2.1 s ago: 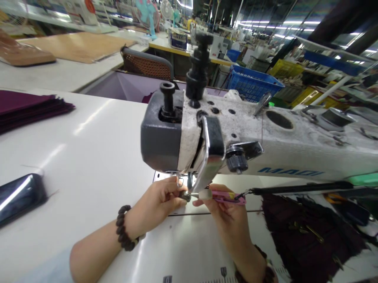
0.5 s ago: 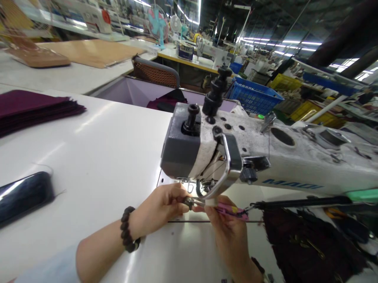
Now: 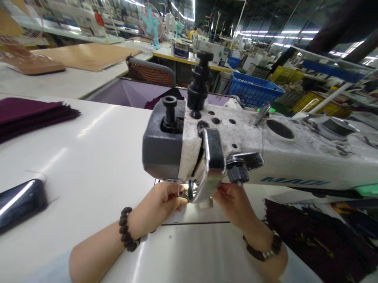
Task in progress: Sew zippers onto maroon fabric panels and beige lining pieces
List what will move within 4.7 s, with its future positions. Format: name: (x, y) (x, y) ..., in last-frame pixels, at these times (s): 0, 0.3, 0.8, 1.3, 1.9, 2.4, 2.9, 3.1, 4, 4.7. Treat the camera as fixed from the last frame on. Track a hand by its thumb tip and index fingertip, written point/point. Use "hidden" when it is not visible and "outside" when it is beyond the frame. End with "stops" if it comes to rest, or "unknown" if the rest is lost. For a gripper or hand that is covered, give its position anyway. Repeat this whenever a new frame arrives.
small metal zipper slider: (185, 195) (193, 192) (204, 188) stops
left hand: (184, 200)/(183, 208) (191, 197)/(188, 204) (204, 192)/(204, 192) (204, 191)/(201, 204) (203, 191)/(199, 207) (206, 192)/(205, 200) (207, 190)/(206, 197) (206, 192)/(206, 196) (211, 192)/(208, 196) (206, 193)/(205, 198)
right hand: (206, 186)/(203, 199) (210, 184)/(208, 198) (223, 176)/(218, 192) (222, 178)/(215, 194) (221, 179)/(212, 192) (219, 180)/(212, 191) (220, 178)/(212, 190) (221, 177)/(213, 191) (219, 180)/(213, 195) (220, 180)/(212, 194)

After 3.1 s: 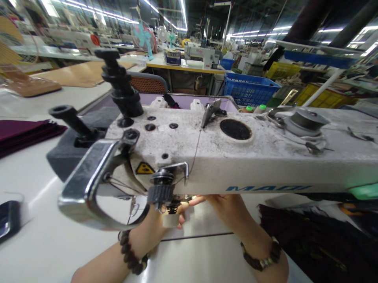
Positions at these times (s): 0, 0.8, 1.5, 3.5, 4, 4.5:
left hand: (190, 202)/(192, 207) (192, 203)/(192, 207) (188, 205)/(189, 209) (180, 205)/(183, 196) (179, 203)/(181, 195) (177, 206)/(177, 204)
right hand: (199, 187)/(193, 202) (196, 190)/(191, 207) (196, 190)/(190, 207) (200, 188)/(187, 203) (198, 186)/(188, 203) (196, 189)/(185, 196)

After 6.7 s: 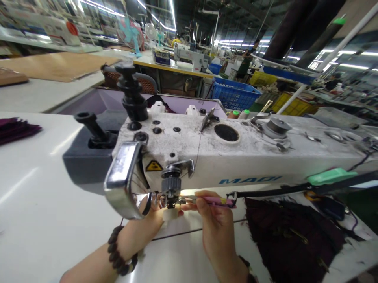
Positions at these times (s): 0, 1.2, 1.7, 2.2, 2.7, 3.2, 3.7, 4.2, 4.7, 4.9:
pink thread snips: (211, 200) (209, 196) (208, 194) (210, 192) (211, 194) (209, 193) stops
left hand: (182, 204)/(183, 211) (183, 204)/(189, 201) (185, 205)/(191, 199) (181, 204)/(186, 199) (177, 204)/(179, 202) (184, 206)/(190, 199) (184, 206)/(190, 201) (184, 206)/(188, 202) (183, 208)/(187, 207) (183, 208)/(188, 205)
right hand: (198, 199)/(194, 196) (195, 198)/(191, 198) (193, 197)/(187, 197) (195, 192)/(189, 201) (195, 195)/(192, 201) (192, 194)/(189, 198) stops

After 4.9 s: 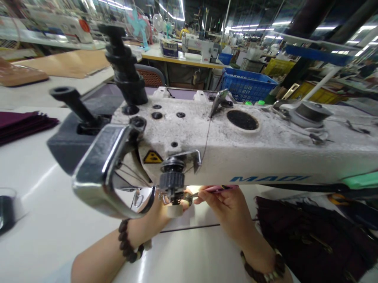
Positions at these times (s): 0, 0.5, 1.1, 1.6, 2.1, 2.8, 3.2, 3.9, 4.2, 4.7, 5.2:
left hand: (189, 203)/(195, 201) (186, 200)/(192, 196) (183, 199)/(188, 193) (181, 201)/(183, 194) (186, 199)/(189, 197) (188, 199)/(190, 201) (189, 200)/(193, 204) (187, 201)/(190, 204) (188, 203)/(192, 204) (188, 203)/(191, 203) (186, 202)/(191, 197)

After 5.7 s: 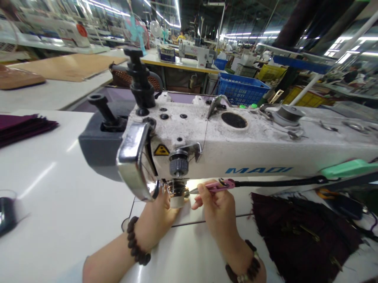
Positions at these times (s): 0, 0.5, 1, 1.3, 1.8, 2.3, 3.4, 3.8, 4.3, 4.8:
pink thread snips: (213, 187) (213, 187) (213, 188) (213, 188) (212, 188) (211, 187) (213, 190) (213, 189) (215, 187) (223, 184)
left hand: (182, 197)/(186, 191) (180, 197)/(183, 189) (185, 196)/(189, 197) (188, 197)/(190, 204) (186, 199)/(188, 204) (187, 201)/(189, 205) (184, 199)/(188, 198) (181, 199)/(184, 190) (183, 197)/(186, 190) (188, 199)/(187, 200)
right hand: (200, 182)/(197, 193) (201, 180)/(197, 194) (200, 184)/(196, 194) (200, 184)/(196, 194) (199, 186)/(197, 195) (197, 187)/(197, 196) (200, 186)/(196, 196) (200, 183)/(197, 198) (202, 181)/(201, 194) (212, 180)/(209, 184)

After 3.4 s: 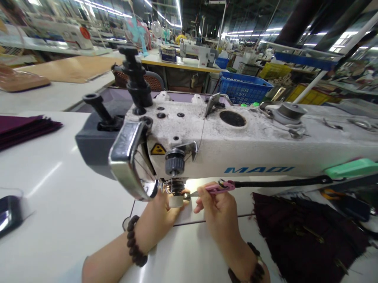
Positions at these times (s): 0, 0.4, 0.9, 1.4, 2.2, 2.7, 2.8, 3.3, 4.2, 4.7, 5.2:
pink thread snips: (213, 189) (214, 189) (215, 187) (223, 183) (215, 190) stops
left hand: (184, 199)/(189, 197) (181, 198)/(185, 190) (183, 197)/(187, 189) (187, 199)/(187, 200) (187, 200)/(188, 203) (189, 202)/(190, 198) (188, 202)/(190, 199) (187, 207)/(190, 210) (185, 202)/(190, 202) (180, 197)/(183, 195) (181, 198)/(186, 193)
right hand: (200, 186)/(196, 196) (200, 183)/(197, 197) (202, 181)/(201, 193) (212, 180)/(210, 184) (201, 186)/(198, 197) (199, 188)/(197, 200) (199, 189)/(197, 200) (197, 189)/(197, 201) (199, 187)/(197, 198) (198, 183)/(197, 198) (199, 183)/(197, 198)

